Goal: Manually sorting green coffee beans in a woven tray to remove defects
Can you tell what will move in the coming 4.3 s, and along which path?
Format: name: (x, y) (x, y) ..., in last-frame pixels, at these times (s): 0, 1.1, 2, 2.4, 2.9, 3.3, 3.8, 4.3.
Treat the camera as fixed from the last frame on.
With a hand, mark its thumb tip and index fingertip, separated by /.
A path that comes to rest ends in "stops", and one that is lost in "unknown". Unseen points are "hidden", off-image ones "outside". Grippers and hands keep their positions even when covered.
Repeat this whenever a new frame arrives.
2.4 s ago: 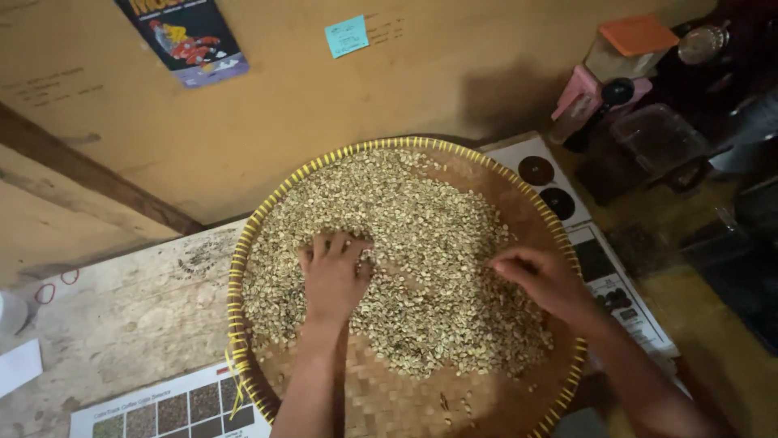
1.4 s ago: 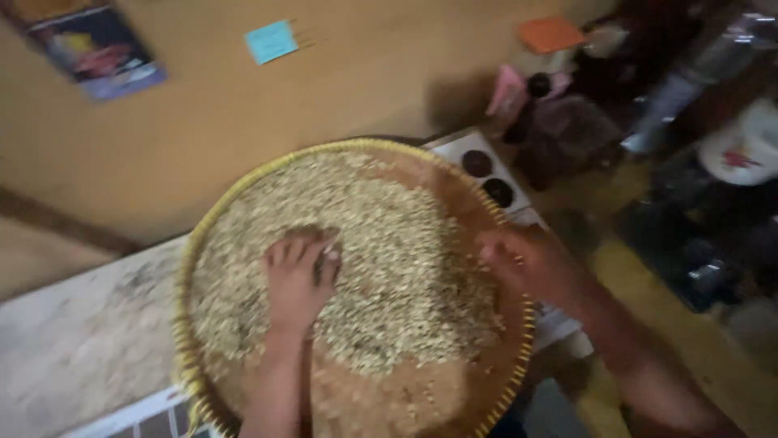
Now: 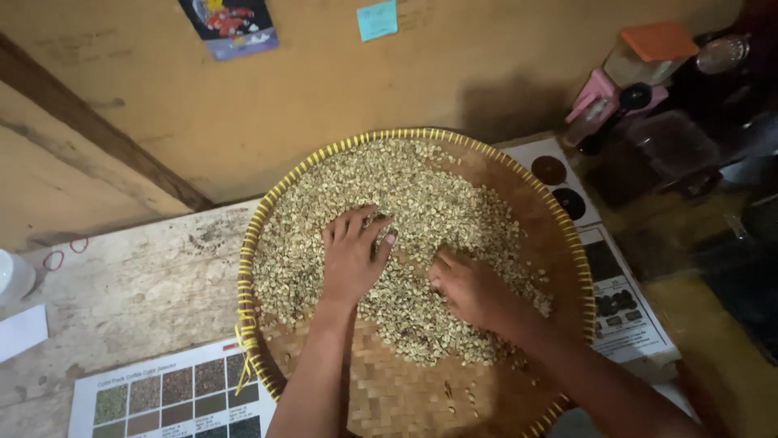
pile of green coffee beans: (395, 249) (404, 251) (402, 241) (402, 225) (395, 240) (386, 243) (385, 239) (386, 248)
left hand: (393, 237)/(392, 222) (391, 244)/(392, 224) (364, 220)/(364, 206) (322, 219)/(310, 199) (414, 255)/(413, 231) (351, 220)/(339, 196) (411, 249)/(413, 235) (340, 217)/(342, 211)
right hand: (435, 280)/(440, 280) (727, 248)/(718, 221) (447, 301)/(428, 286) (391, 319)/(367, 300) (454, 235)/(446, 223) (467, 218)/(471, 199) (438, 246)/(433, 233) (394, 185)/(401, 155)

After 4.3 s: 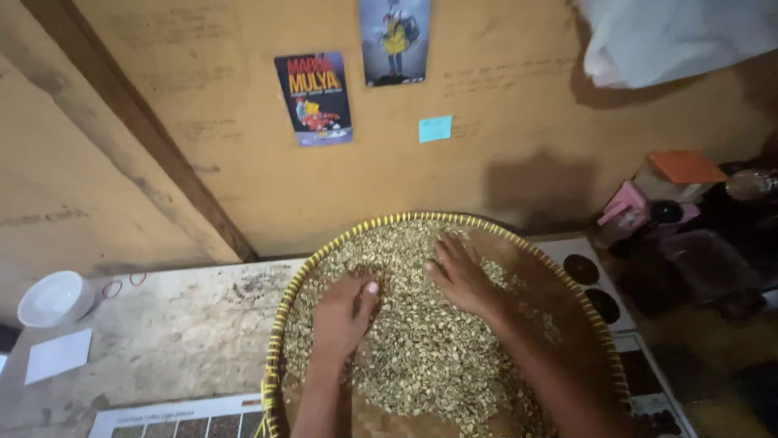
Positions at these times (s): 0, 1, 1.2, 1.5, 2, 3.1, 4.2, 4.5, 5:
pile of green coffee beans: (411, 322) (433, 321) (432, 316) (418, 320) (417, 323) (419, 336) (420, 328) stops
left hand: (373, 287)/(375, 281) (300, 286)/(311, 266) (308, 285)/(321, 267) (315, 284)/(327, 266) (387, 294)/(383, 265) (416, 311)/(415, 290) (405, 303)/(397, 275) (434, 325)/(437, 302) (409, 303)/(409, 282)
right hand: (426, 263)/(435, 236) (327, 403)/(290, 368) (344, 403)/(326, 382) (419, 394)/(375, 372) (470, 433)/(436, 407) (494, 379)/(502, 330) (476, 403)/(470, 375) outside outside

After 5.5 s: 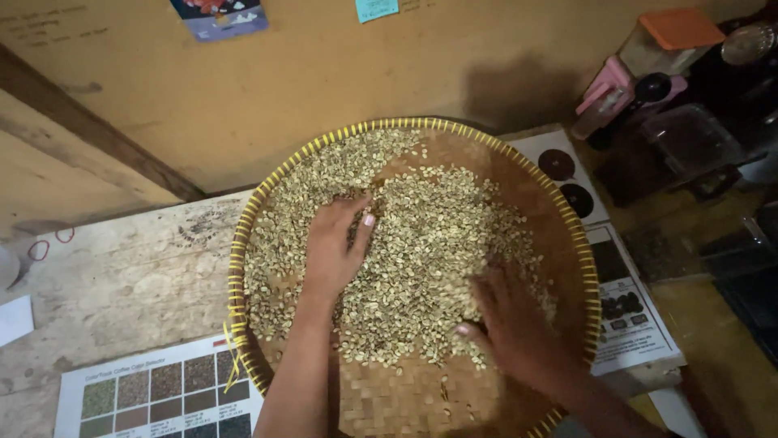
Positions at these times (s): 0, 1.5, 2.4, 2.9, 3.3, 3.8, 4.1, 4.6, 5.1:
left hand: (370, 220)/(370, 198) (372, 225)/(376, 211) stops
right hand: (458, 328)/(469, 280) (504, 266)/(500, 257) (505, 246)/(499, 240) (512, 249)/(495, 251) (587, 247)/(582, 239) (624, 286)/(618, 272) (505, 345)/(491, 339) (531, 365)/(526, 371) (524, 383)/(506, 364)

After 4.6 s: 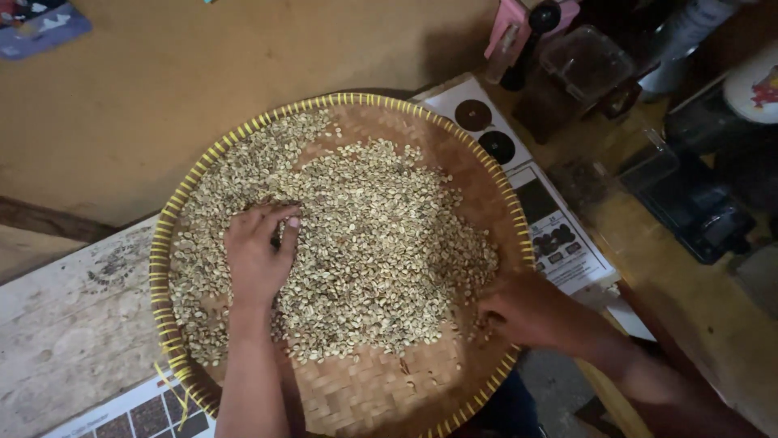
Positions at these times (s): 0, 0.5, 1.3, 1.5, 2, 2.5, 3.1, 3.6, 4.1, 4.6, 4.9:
left hand: (294, 221)/(297, 212) (295, 226)/(296, 211) (297, 226)/(298, 213) (297, 226)/(298, 213) (297, 224)/(299, 215) (296, 227)/(297, 212) (296, 225)/(299, 214) (286, 225)/(289, 214) (282, 223)/(266, 197) (276, 216)/(272, 197) (242, 219)/(245, 197)
right hand: (484, 317)/(482, 323) (484, 335)/(465, 322) (479, 324)/(480, 320) (486, 317)/(482, 318) (473, 303)/(470, 302) (489, 350)/(492, 351) (536, 277)/(538, 272) (462, 337)/(459, 340) (372, 317)/(350, 310) (348, 296)/(333, 290) (317, 373)/(284, 346)

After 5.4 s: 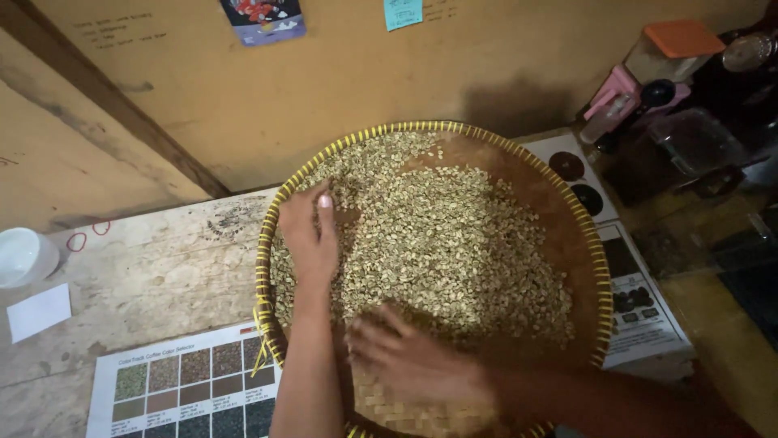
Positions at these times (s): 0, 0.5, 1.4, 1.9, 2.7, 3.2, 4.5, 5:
left hand: (325, 200)/(330, 182) (325, 202)/(326, 186) (419, 253)/(428, 231) (467, 259)/(470, 231) (374, 215)/(375, 202) (369, 219)/(369, 207) (372, 215)/(371, 206) (373, 221)/(374, 208)
right hand: (373, 381)/(348, 350) (356, 268)/(348, 244) (473, 217)/(478, 192) (460, 230)/(462, 205) (447, 288)/(448, 286) (417, 298)/(415, 294) (417, 281)/(413, 282) (756, 212)/(751, 210)

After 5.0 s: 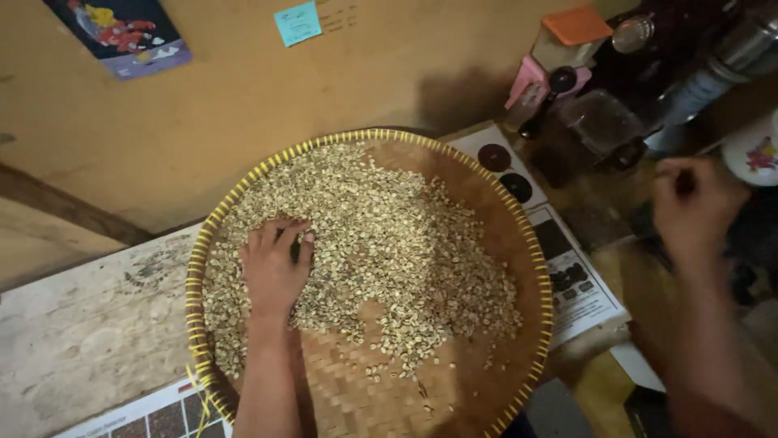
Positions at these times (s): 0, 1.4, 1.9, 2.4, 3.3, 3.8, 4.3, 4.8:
left hand: (308, 238)/(307, 225) (348, 253)/(344, 233) (315, 235)/(296, 216) (317, 236)/(299, 217) (312, 238)/(298, 217) (312, 237)/(298, 218) (311, 238)/(297, 219) (435, 300)/(440, 260)
right hand: (655, 175)/(650, 173) (436, 275)/(423, 255) (419, 281)/(414, 278) (421, 275)/(419, 276) (475, 342)/(462, 335) (478, 347)/(479, 351) (436, 334)/(429, 296) (450, 311)/(438, 298)

